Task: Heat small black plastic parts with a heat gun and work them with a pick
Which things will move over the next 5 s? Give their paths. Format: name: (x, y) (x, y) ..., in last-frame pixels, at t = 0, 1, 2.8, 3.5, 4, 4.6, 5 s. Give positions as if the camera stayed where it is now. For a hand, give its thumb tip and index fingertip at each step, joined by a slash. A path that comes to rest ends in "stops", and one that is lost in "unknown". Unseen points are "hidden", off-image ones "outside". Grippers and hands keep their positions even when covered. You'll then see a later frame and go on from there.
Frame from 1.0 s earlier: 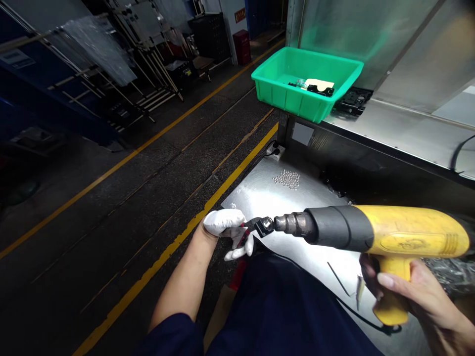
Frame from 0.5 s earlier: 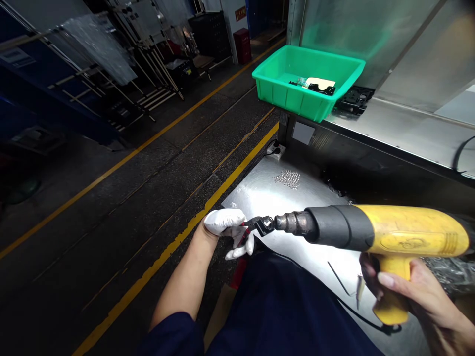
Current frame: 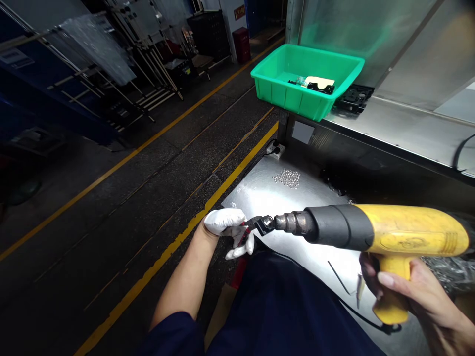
yellow heat gun: (382, 233) (381, 231) (403, 223) (392, 231) (387, 227) stops
red and black pliers: (247, 228) (249, 226) hidden (262, 199) stops
small black plastic part: (265, 224) (267, 222) hidden (264, 182) stops
tiny silver metal insert: (267, 221) (269, 218) hidden (270, 177) (273, 177) stops
right hand: (379, 275)/(370, 271) (378, 272)/(370, 270) (387, 256)/(379, 243) (374, 266)/(363, 263) (373, 267)/(363, 250) (376, 267)/(366, 252) (375, 264)/(366, 245)

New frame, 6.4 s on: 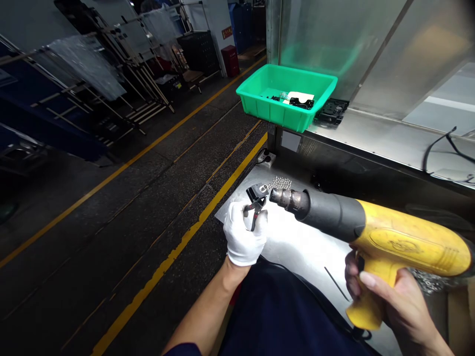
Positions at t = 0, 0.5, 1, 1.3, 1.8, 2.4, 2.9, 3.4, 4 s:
yellow heat gun: (370, 230) (369, 234) (371, 235) (372, 233) (374, 233) (378, 237) (371, 231) (272, 210) (248, 204)
red and black pliers: (255, 212) (254, 212) (255, 213) (256, 212) (256, 213) (257, 213) (252, 214) (223, 226) (211, 215)
small black plastic part: (257, 193) (257, 193) (257, 193) (258, 193) (258, 194) (259, 194) (253, 195) (225, 207) (212, 204)
tiny silver metal insert: (263, 188) (263, 189) (264, 189) (265, 190) (267, 190) (266, 190) (259, 190) (228, 204) hidden
left hand: (259, 211)/(252, 212) (261, 212)/(251, 214) (261, 213)/(252, 213) (263, 212)/(252, 211) (263, 212)/(253, 212) (263, 213)/(252, 213) (259, 214)/(252, 213) (225, 226)/(232, 227) (211, 220)/(220, 225)
right hand: (362, 272)/(354, 268) (362, 275)/(354, 272) (364, 275)/(357, 273) (365, 274)/(357, 272) (366, 274)/(358, 272) (366, 275)/(360, 272) (363, 266)/(355, 250) (281, 223)/(281, 224) (259, 222)/(261, 223)

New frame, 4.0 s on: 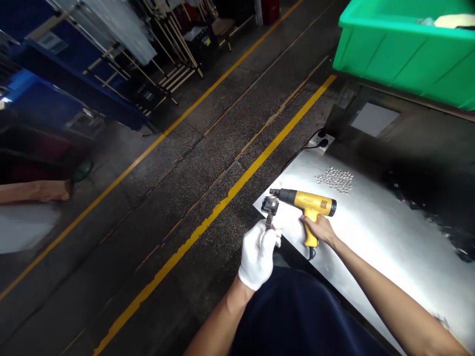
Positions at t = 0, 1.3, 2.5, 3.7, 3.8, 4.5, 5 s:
yellow heat gun: (307, 204) (335, 211) stops
red and black pliers: (269, 221) outside outside outside outside outside outside
small black plastic part: (269, 205) outside outside outside outside outside outside
thin metal pick: hidden (389, 294) outside outside outside outside outside
left hand: (271, 229)/(280, 234) outside outside outside outside outside outside
right hand: (303, 217)/(305, 217) (391, 301)/(393, 297) unknown

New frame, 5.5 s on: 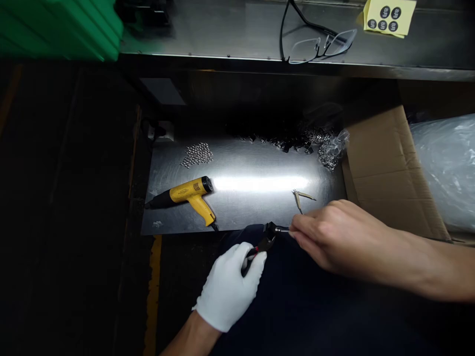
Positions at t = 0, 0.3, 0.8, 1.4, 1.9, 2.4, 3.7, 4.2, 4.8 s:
red and black pliers: (256, 252) (258, 261) (262, 267) (262, 264) (254, 260) (245, 250) (208, 265) (203, 268) (209, 246)
small black plastic part: (270, 232) (274, 240) (280, 249) (282, 248) (270, 239) (257, 229) (210, 242) (203, 245) (209, 224)
thin metal pick: (289, 231) (298, 239) (305, 245) (314, 237) (301, 227) (284, 225) (223, 163) (221, 153) (235, 156)
tiny silver metal insert: (277, 229) (281, 239) (287, 249) (289, 250) (279, 239) (268, 229) hidden hidden (225, 155)
left hand: (261, 253)/(252, 270) (265, 262)/(252, 274) (255, 265)/(252, 279) (255, 267)/(256, 276) (255, 258)/(251, 272) (251, 249)/(246, 265) (215, 261)/(218, 274) (208, 263)/(214, 273) (216, 242)/(220, 252)
right hand: (299, 232)/(309, 242) (305, 238)/(317, 250) (316, 248)/(319, 254) (314, 247)/(317, 249) (304, 237)/(303, 235) (286, 230)/(289, 229) (222, 162)/(225, 160) (220, 151)/(223, 148) (236, 158)/(239, 156)

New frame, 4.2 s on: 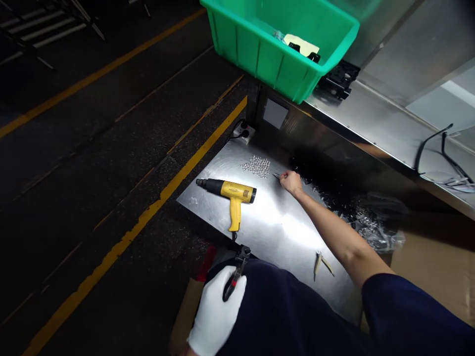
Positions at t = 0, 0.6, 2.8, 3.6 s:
red and black pliers: (235, 276) (246, 258) hidden (274, 196)
small black plastic part: (243, 253) (253, 237) hidden hidden
thin metal pick: (278, 176) (287, 185) (315, 300) (287, 179)
left hand: (244, 276)/(242, 289) (256, 259)/(251, 270) unknown
right hand: (279, 174)/(282, 173) (287, 188)/(289, 186) (320, 308)/(312, 305) (288, 181)/(289, 180)

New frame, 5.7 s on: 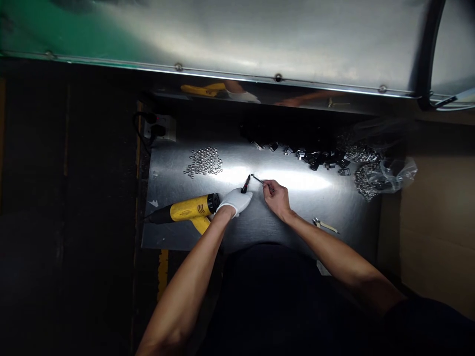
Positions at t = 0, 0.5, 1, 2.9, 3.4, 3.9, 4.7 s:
red and black pliers: hidden hidden (254, 190) hidden (250, 191) (234, 188) (206, 182)
thin metal pick: (260, 180) (261, 176) (270, 183) (269, 190) (264, 185) (254, 185) (222, 180)
right hand: (261, 185)/(262, 183) (261, 180)/(262, 178) (271, 186)/(272, 184) (270, 194)/(271, 192) (264, 190)/(265, 189) (254, 189)/(255, 188) (221, 185)/(223, 182)

